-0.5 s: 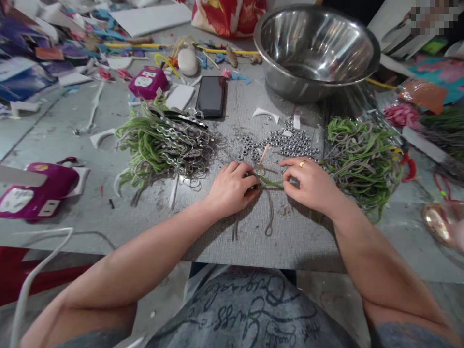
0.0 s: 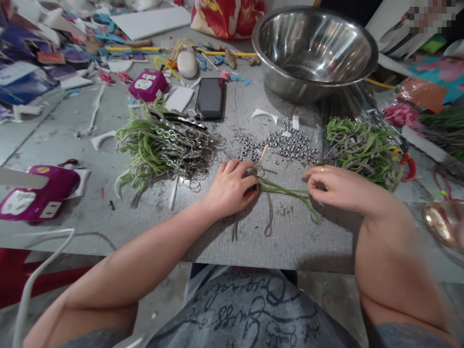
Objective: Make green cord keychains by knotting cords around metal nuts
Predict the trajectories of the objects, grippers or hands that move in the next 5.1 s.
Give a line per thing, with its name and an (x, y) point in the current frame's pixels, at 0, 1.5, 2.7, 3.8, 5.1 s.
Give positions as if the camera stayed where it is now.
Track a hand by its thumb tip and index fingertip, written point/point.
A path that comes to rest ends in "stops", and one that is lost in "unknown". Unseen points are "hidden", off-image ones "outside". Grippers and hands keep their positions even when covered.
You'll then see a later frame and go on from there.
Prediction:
green cord: (286, 191) (268, 182) (275, 179) (262, 182) (264, 183)
left hand: (256, 190)/(255, 185) (256, 193)/(255, 187) (267, 200)/(263, 183) (258, 188)/(259, 189) (259, 183)/(249, 194)
right hand: (312, 188)/(315, 196) (292, 179)/(276, 175) (282, 171)/(285, 175) (265, 191)/(257, 180) (264, 193)/(256, 182)

